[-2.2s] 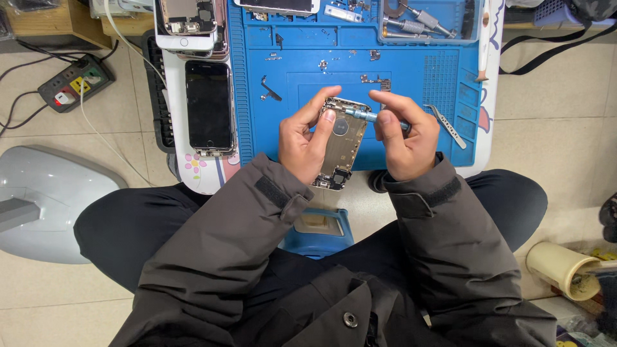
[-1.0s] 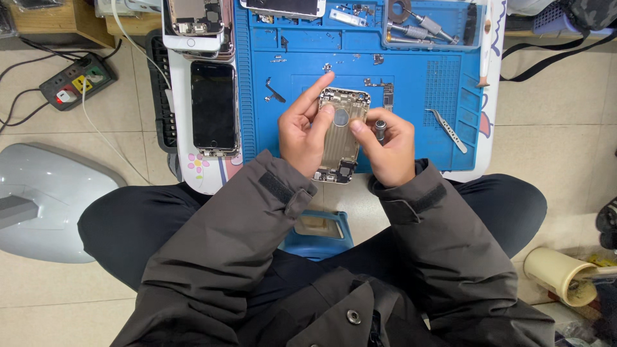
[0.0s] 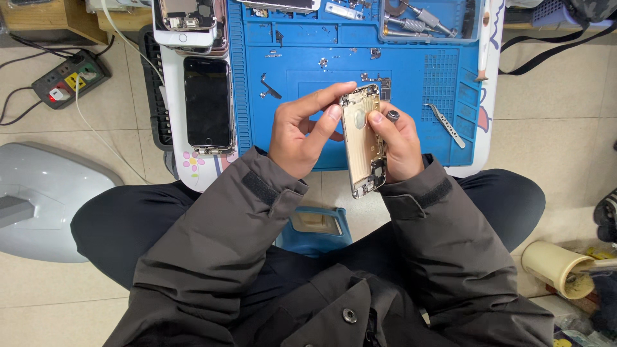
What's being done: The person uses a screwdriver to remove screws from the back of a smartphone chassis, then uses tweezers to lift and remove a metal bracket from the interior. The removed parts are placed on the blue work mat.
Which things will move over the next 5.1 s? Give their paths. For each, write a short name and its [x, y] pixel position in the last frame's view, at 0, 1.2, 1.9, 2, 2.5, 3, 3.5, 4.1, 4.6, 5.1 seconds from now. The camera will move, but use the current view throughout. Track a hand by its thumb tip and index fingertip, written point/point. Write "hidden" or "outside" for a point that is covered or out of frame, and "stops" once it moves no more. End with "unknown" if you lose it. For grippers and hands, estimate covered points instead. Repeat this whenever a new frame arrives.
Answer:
gold smartphone chassis: [363, 140] [352, 145] [365, 136] [369, 142] [375, 153] [374, 151] [375, 145] [370, 145] [373, 140] [367, 136]
blue precision screwdriver: [392, 118] [373, 120] [397, 115] [401, 121] [413, 136] [414, 141] [421, 149] [413, 152] [414, 130] [403, 124]
left hand: [341, 110]/[352, 84] [325, 119]/[334, 96] [338, 116]/[345, 88] [343, 123]/[349, 93] [348, 137]/[357, 108] [346, 138]/[355, 110] [344, 128]/[356, 101] [338, 123]/[348, 101] [343, 118]/[352, 93] [339, 115]/[348, 88]
right hand: [366, 107]/[359, 119] [351, 113]/[347, 126] [373, 105]/[369, 117] [375, 108]/[370, 121] [387, 124]/[384, 138] [387, 126]/[384, 140] [396, 126]/[391, 137] [389, 128]/[385, 139] [386, 110]/[380, 118] [375, 110]/[371, 116]

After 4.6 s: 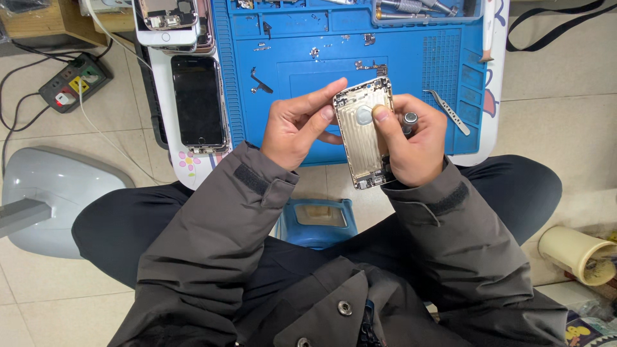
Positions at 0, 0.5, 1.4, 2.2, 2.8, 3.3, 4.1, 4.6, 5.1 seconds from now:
gold smartphone chassis: [365, 133] [361, 128] [372, 149] [363, 140] [339, 116] [332, 132] [324, 112] stops
blue precision screwdriver: [409, 121] [398, 114] [371, 119] [380, 114] [485, 80] outside outside stops
curved metal tweezers: [448, 112] [448, 112] [448, 112] [448, 112] [448, 112] [448, 112] [451, 113] [440, 94] [367, 112]
left hand: [333, 112]/[342, 84] [328, 108]/[337, 79] [340, 120]/[350, 97] [336, 121]/[340, 110] [315, 100]/[319, 81] [331, 111]/[331, 106] [341, 95]/[349, 89] [335, 89]/[338, 91] [343, 113]/[344, 110]
right hand: [378, 101]/[373, 109] [369, 100]/[365, 107] [356, 116]/[338, 127] [361, 106]/[351, 126] [486, 63]/[454, 59] outside [440, 98]/[450, 95] [434, 89]/[440, 87] [362, 105]/[363, 111]

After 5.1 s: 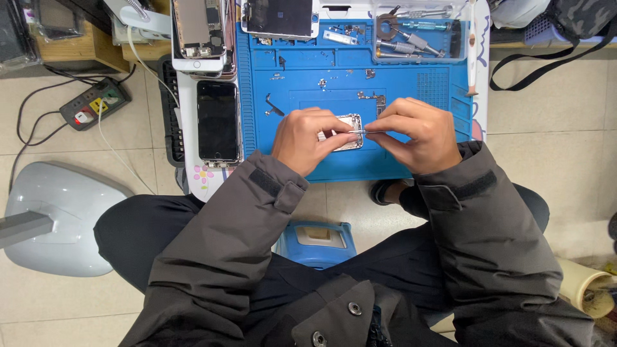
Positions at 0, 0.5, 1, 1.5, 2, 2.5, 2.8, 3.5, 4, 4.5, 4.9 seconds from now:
curved metal tweezers: [371, 132] [389, 131] [375, 123] [362, 91] [287, 81] [287, 78] [334, 97] [371, 144] [367, 144] stops
left hand: [351, 133]/[351, 130] [344, 143]/[351, 140] [343, 124]/[351, 130] [289, 107]/[300, 113] [366, 188]/[350, 194] [351, 167]/[358, 177] [334, 130]/[331, 131] [328, 148]/[339, 116] [328, 144]/[341, 119] [327, 147]/[340, 121] [328, 145]/[339, 124]
right hand: [367, 126]/[368, 131] [388, 128]/[388, 127] [367, 131]/[372, 120] [358, 91]/[362, 87] [291, 78]/[287, 76] [292, 76]/[288, 73] [342, 93]/[339, 92] [374, 144]/[373, 146] [367, 146]/[364, 143] stops

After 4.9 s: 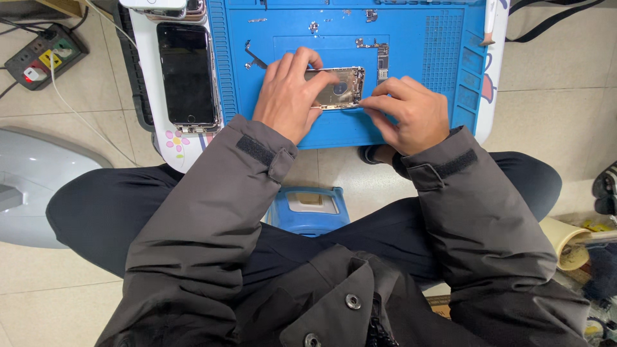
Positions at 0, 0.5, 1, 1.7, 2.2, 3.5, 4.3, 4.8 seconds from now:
left hand: [319, 106]/[332, 80] [318, 108]/[331, 85] [319, 109]/[330, 86] [318, 107]/[330, 88] [318, 106]/[333, 98] [319, 104]/[337, 103] [318, 105]/[337, 104] [312, 106]/[333, 107]

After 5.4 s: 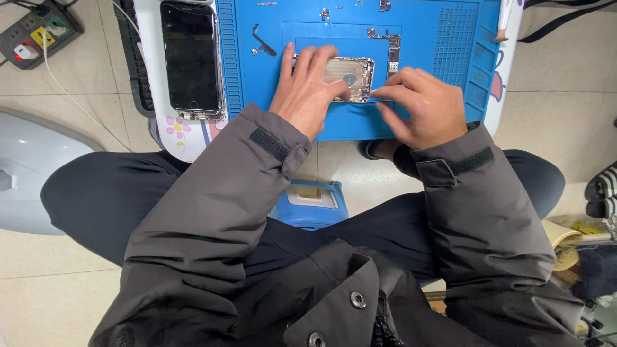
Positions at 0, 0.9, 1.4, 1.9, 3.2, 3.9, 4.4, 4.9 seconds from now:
gold smartphone chassis: [335, 79] [321, 72] stops
curved metal tweezers: [374, 97] [363, 93] [363, 91] [363, 92] [392, 74] [397, 50] [399, 56] [393, 62]
left hand: [322, 97]/[342, 99] [316, 89]/[337, 85] [326, 84]/[337, 89] [316, 89]/[336, 88] [327, 91]/[339, 91] [320, 100]/[320, 88] [259, 15]/[248, 12] [248, 9]/[251, 7]
right hand: [375, 101]/[373, 92] [365, 94]/[361, 90] [369, 91]/[362, 87] [367, 93]/[361, 90] [391, 73]/[389, 68] [404, 58]/[406, 34] [403, 60]/[403, 50] [399, 67]/[397, 56]

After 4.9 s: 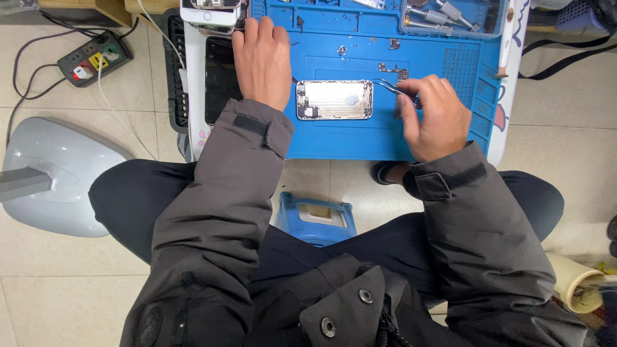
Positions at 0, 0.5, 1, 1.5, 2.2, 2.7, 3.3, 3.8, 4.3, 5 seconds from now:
curved metal tweezers: [396, 91] [383, 99] [380, 100] [381, 100] [375, 102] [373, 104] [364, 110] [363, 114] [365, 114] [371, 115]
small thin metal bracket: [294, 43] [344, 83] [356, 90] [359, 91] [352, 96] [353, 102] [348, 112] [348, 115] hidden hidden
left hand: [275, 44]/[277, 42] [336, 89]/[334, 90] [347, 96]/[350, 97] [349, 98]/[353, 97] [340, 93]/[347, 91] [343, 100]/[345, 100] [336, 110]/[337, 103] [334, 119]/[335, 116] [344, 116]/[342, 116] [342, 112]/[341, 114]
right hand: [402, 95]/[400, 86] [385, 99]/[383, 95] [380, 99]/[374, 98] [380, 99]/[376, 99] [380, 104]/[377, 96] [378, 106]/[373, 102] [371, 107]/[370, 106] [368, 110]/[367, 113] [370, 112]/[366, 114] [372, 114]/[373, 113]

